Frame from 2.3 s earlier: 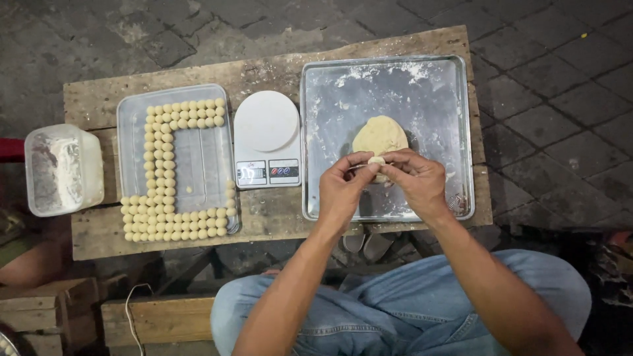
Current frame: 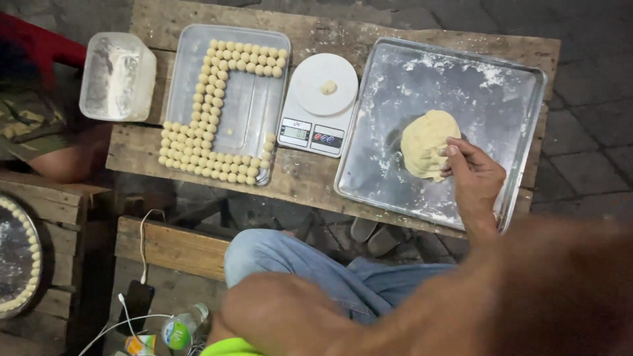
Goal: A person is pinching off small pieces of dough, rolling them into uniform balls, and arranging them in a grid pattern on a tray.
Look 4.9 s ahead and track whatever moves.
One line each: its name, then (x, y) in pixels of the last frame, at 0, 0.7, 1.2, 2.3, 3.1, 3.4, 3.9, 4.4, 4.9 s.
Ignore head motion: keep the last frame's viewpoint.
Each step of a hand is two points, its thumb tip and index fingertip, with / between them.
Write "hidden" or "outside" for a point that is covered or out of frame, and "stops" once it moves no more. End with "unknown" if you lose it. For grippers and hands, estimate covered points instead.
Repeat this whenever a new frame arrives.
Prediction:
small dough ball: (328, 88) (333, 91) (423, 159) hidden hidden hidden hidden hidden (292, 99)
left hand: (510, 237)/(550, 160) (327, 93)/(317, 86) (418, 165)/(423, 150) (427, 171)/(440, 166) (446, 171)/(463, 178) (453, 171)/(449, 184) (440, 144)/(462, 134) (441, 176)/(453, 181) (297, 110)/(296, 95)
right hand: (453, 147)/(454, 138) (449, 153)/(449, 144) (427, 163)/(432, 151) (438, 169)/(440, 147) (437, 199)/(456, 153) (448, 191)/(457, 151) (408, 201)/(417, 156) (453, 170)/(480, 126) (486, 158)/(494, 123)

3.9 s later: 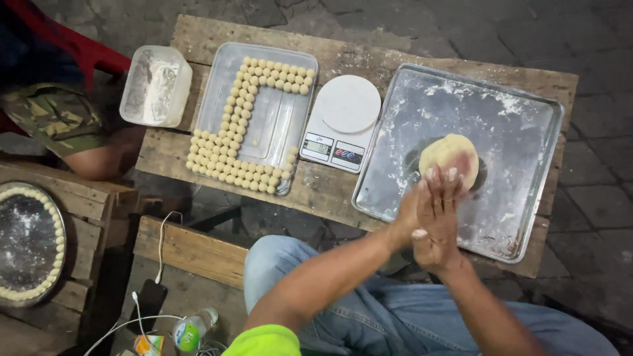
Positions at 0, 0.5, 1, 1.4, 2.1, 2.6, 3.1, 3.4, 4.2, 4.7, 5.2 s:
small dough ball: hidden hidden (313, 112) (295, 137) (294, 141) (294, 142) hidden hidden hidden hidden hidden
left hand: (454, 163)/(476, 154) (454, 195)/(466, 200) (316, 123)/(316, 108) (294, 141)/(291, 134) (294, 144)/(285, 137) (294, 149)/(287, 144) (297, 141)/(291, 143) (298, 140)/(292, 143) (294, 137)/(294, 137) (294, 135)/(300, 133) (298, 136)/(301, 135)
right hand: (420, 216)/(431, 173) (466, 189)/(495, 147) (500, 179)/(509, 145) (498, 175)/(503, 146) (505, 174)/(506, 147) (498, 174)/(504, 148) (496, 174)/(503, 148) (495, 173)/(501, 148) (487, 169)/(499, 148) (486, 173)/(499, 156) (519, 186)/(537, 177)

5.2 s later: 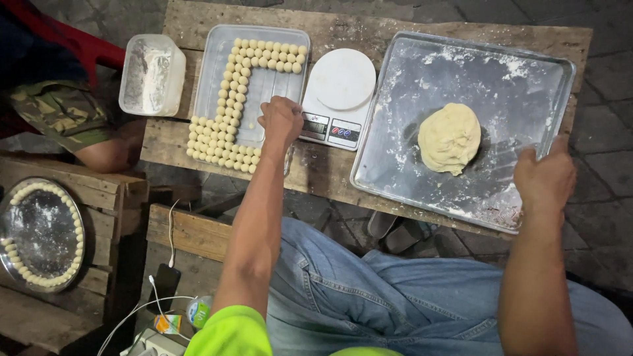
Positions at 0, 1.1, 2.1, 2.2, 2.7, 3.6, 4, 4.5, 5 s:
small dough ball: hidden hidden (469, 130) (455, 133) (353, 83) (347, 82) stops
left hand: (296, 116)/(300, 115) (436, 172)/(461, 137) (468, 150)/(460, 121) (464, 149)/(455, 123) (358, 87)/(351, 80) (423, 129)/(429, 117) (456, 142)/(458, 120) (445, 119)/(449, 108) (345, 84)/(336, 71)
right hand: (532, 153)/(553, 141) (465, 154)/(482, 141) (486, 134)/(485, 123) (489, 133)/(481, 117) (499, 129)/(490, 123) (472, 154)/(480, 143) (476, 135)/(479, 129) (475, 131)/(479, 113) (467, 130)/(469, 119)

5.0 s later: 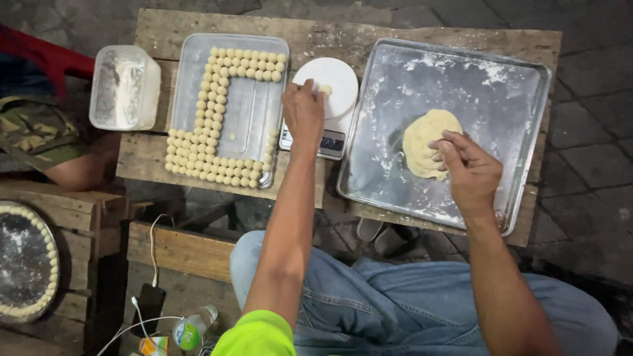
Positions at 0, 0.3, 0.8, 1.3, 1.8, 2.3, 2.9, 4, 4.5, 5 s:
small dough ball: (324, 91) (359, 99) (424, 150) (427, 144) (429, 150) (426, 154) (414, 150) (426, 147) stops
left hand: (320, 95)/(311, 83) (357, 106)/(357, 98) (417, 145)/(416, 137) (426, 154)/(425, 140) (422, 148)/(422, 144) (430, 157)/(427, 151) (419, 154)/(416, 150) (430, 146)/(428, 153) (423, 148)/(422, 144) (422, 141)/(421, 154)
right hand: (445, 145)/(446, 133) (431, 146)/(436, 131) (430, 158)/(429, 151) (430, 154)/(436, 142) (436, 153)/(431, 152) (428, 160)/(431, 157) (418, 163)/(420, 153) (429, 152)/(434, 144) (435, 154)/(439, 147) (429, 156)/(435, 147)

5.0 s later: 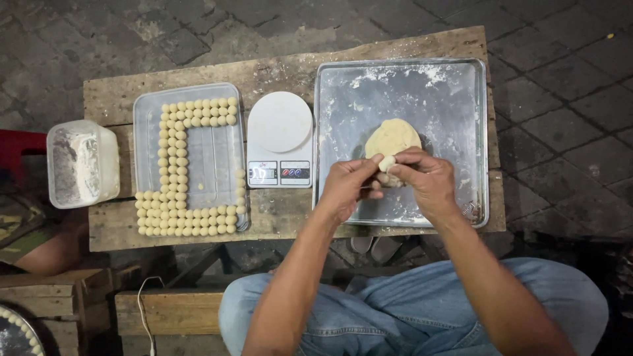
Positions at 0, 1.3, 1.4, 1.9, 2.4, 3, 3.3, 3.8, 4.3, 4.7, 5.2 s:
small dough ball: (387, 163) hidden hidden hidden hidden (229, 163) (227, 163) (225, 165) hidden hidden hidden
left hand: (378, 157)/(382, 168) (408, 177)/(422, 177) (411, 191)/(420, 180) (388, 186)/(379, 170) (231, 145)/(231, 132) (235, 165)/(231, 158) (228, 168)/(219, 156) (228, 164)/(223, 160) (229, 161)/(223, 159) (229, 160)/(227, 159) (231, 161)/(229, 160)
right hand: (390, 169)/(394, 158) (391, 213)/(387, 162) (400, 191)/(403, 143) (371, 227)/(367, 168) (414, 170)/(401, 135) (412, 162)/(399, 137) (420, 158)/(403, 133) (417, 159)/(400, 136) (415, 159)/(401, 136) (412, 158)/(401, 137) (411, 156)/(402, 135)

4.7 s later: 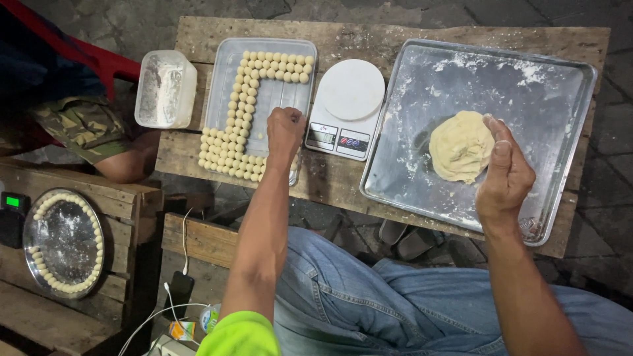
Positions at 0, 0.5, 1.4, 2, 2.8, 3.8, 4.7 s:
small dough piece: hidden hidden hidden hidden hidden (496, 189) (415, 130)
left hand: (301, 119)/(299, 118) (303, 120)/(301, 119) (291, 122)/(289, 111) (429, 280)/(426, 253) (425, 214)/(425, 202) (453, 213)/(464, 190) (412, 137)/(411, 130)
right hand: (501, 144)/(492, 122) (500, 142)/(494, 120) (579, 203)/(572, 186) (521, 207)/(534, 199) (471, 195)/(511, 181) (495, 191)/(509, 184) (529, 217)/(532, 188)

